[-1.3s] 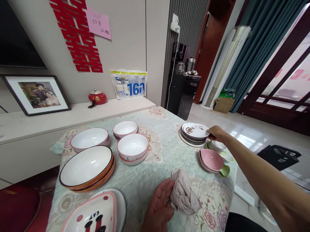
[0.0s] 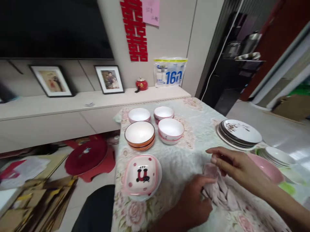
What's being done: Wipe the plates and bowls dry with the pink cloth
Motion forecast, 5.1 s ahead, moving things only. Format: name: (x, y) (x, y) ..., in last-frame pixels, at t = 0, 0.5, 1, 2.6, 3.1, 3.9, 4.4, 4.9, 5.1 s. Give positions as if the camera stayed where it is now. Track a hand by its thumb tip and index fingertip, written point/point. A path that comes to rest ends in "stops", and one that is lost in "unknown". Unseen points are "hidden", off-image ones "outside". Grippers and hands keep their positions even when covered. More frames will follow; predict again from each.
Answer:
pink square cat dish: (140, 175) (140, 177) (149, 175) (172, 164) stops
small white plate with red flowers: (159, 177) (159, 177) (159, 177) (142, 179) (142, 178) (190, 152) (186, 159) (186, 159) (190, 162)
pale pink cloth: (219, 189) (219, 189) (219, 189) (219, 189) (219, 189) (219, 189) (219, 189) (221, 184) (225, 175)
left hand: (207, 204)/(218, 183) (218, 210)/(221, 188) (212, 211)/(221, 195) unknown
right hand: (211, 158)/(206, 152) (149, 163)/(153, 164) (162, 162)/(162, 165) (152, 169)/(153, 160) (155, 166)/(154, 160) (203, 149)/(210, 147) (210, 161)/(208, 159) (219, 174)/(213, 171) (222, 163)/(219, 153)

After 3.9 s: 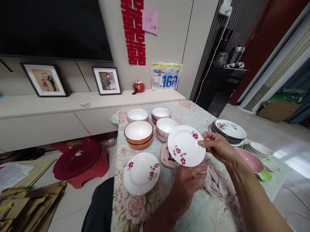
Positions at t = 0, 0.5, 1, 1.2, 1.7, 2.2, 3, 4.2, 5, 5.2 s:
small white plate with red flowers: (186, 146) (183, 152) (183, 152) (187, 154) (193, 150) (196, 152) (200, 155) (209, 162) (188, 164) (190, 162)
pale pink cloth: (214, 182) (214, 182) (215, 172) (218, 163) (190, 161) (187, 161) (188, 160) hidden (197, 148) (199, 147)
left hand: (206, 179)/(202, 158) (184, 156)/(171, 143) (186, 161)/(171, 143) (191, 163)/(177, 144) (201, 177)/(189, 149) (203, 184)/(199, 161) (203, 187)/(198, 160) (201, 180)/(196, 171) (195, 177)/(180, 148) (196, 175)/(180, 148)
right hand: (198, 142)/(204, 141) (204, 153)/(202, 152) (212, 165)/(208, 162) (215, 153)/(212, 146) (192, 163)/(181, 156) (188, 162)/(179, 155) (187, 162)/(178, 155) (181, 165)/(175, 156) (192, 152)/(187, 143) (197, 149)/(194, 142)

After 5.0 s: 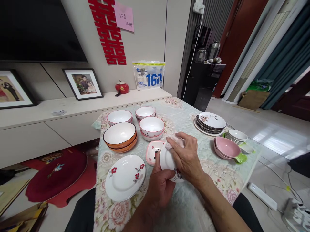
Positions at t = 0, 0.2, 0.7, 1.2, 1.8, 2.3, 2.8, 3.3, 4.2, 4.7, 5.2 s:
small white plate with red flowers: (171, 160) (173, 158) (169, 155) (175, 162) (177, 162) (174, 160) (162, 151) (172, 157) (177, 168) (176, 168) (164, 153)
pale pink cloth: (174, 144) (177, 142) (174, 148) (174, 142) (179, 143) (180, 143) (166, 159) (184, 141) (168, 150) (169, 151) (173, 156)
left hand: (176, 172)/(164, 146) (177, 170)/(164, 146) (158, 151)/(163, 142) (164, 155)/(172, 146) (173, 162)/(168, 147) (174, 162)/(166, 145) (161, 153)/(154, 141) (169, 158)/(160, 145) (180, 168)/(174, 150) (181, 169)/(174, 151) (164, 155)/(154, 142)
right hand: (173, 148)/(168, 139) (178, 144)/(175, 137) (177, 148)/(174, 146) (177, 145)/(172, 140) (181, 144)/(176, 139) (181, 142)/(176, 137) (168, 159)/(165, 162) (185, 140)/(184, 140) (171, 151)/(167, 151) (172, 151)/(168, 151) (173, 154)/(171, 156)

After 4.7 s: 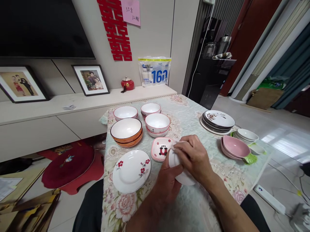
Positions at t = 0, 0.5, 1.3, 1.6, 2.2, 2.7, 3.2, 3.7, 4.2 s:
small white plate with red flowers: (182, 165) (170, 149) (172, 151) (181, 157) (188, 167) (187, 168) (182, 163) (182, 161) (177, 154)
pale pink cloth: (175, 148) (179, 153) (181, 159) (190, 143) (184, 142) (177, 150) (174, 149) hidden hidden
left hand: (187, 166)/(180, 148) (170, 152)/(159, 138) (173, 152)/(161, 139) (182, 159)/(173, 144) (191, 180)/(187, 149) (189, 183)/(188, 154) (187, 179)/(184, 154) (185, 179)/(182, 150) (173, 152)/(175, 143)
right hand: (178, 148)/(175, 147) (179, 151)/(177, 153) (184, 158)/(184, 163) (192, 142)/(190, 143) (185, 142)/(181, 142) (181, 149)/(176, 149) (179, 149)/(175, 150) (182, 146)/(179, 148) (178, 162)/(179, 170)

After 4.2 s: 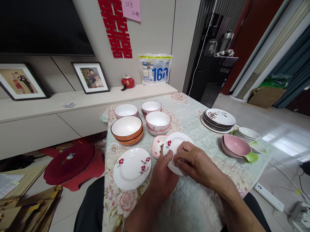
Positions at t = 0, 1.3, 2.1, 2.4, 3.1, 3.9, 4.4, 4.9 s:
small white plate with red flowers: (178, 151) (177, 151) (170, 147) (173, 149) (172, 148) (185, 163) (181, 157) (182, 159)
pale pink cloth: hidden (191, 147) (177, 158) (189, 145) (198, 163) (185, 142) (189, 141) (169, 151)
left hand: (174, 150)/(176, 140) (166, 147)/(166, 138) (162, 144)/(159, 135) (164, 145)/(162, 136) (165, 145)/(159, 136) (189, 165)/(180, 145) (185, 163)/(173, 142) (187, 170)/(178, 146)
right hand: (178, 160)/(180, 168) (195, 144)/(192, 147) (181, 157)/(179, 164) (191, 144)/(188, 146) (184, 143)/(186, 142) (183, 142)/(181, 142) (189, 138)/(185, 134) (175, 152)/(166, 150)

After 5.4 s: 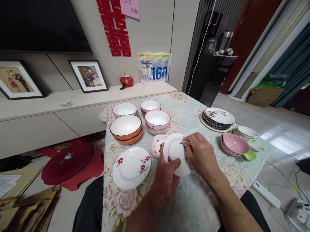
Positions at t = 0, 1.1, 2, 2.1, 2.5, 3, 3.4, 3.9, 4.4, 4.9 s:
small white plate with red flowers: (178, 155) (181, 163) (179, 153) (177, 152) (187, 144) (174, 156) (176, 158) (183, 179) (184, 208) (182, 200)
pale pink cloth: (186, 142) (173, 148) (209, 162) (207, 168) (212, 166) (192, 154) (193, 165) (201, 162) (168, 188) (170, 181)
left hand: (183, 157)/(170, 139) (167, 148)/(179, 143) (173, 148)/(168, 138) (173, 148)/(167, 137) (175, 148)/(174, 135) (159, 144)/(173, 142) (170, 151)/(177, 143) (183, 176)/(182, 159) (188, 205)/(184, 183) (185, 202)/(180, 173)
right hand: (186, 142)/(184, 143) (177, 148)/(172, 148) (191, 139)/(188, 140) (186, 146)/(183, 144) (192, 143)/(191, 143) (188, 156)/(175, 155) (186, 173)/(180, 163) (192, 151)/(189, 146) (175, 185)/(170, 190) (175, 177)/(170, 175)

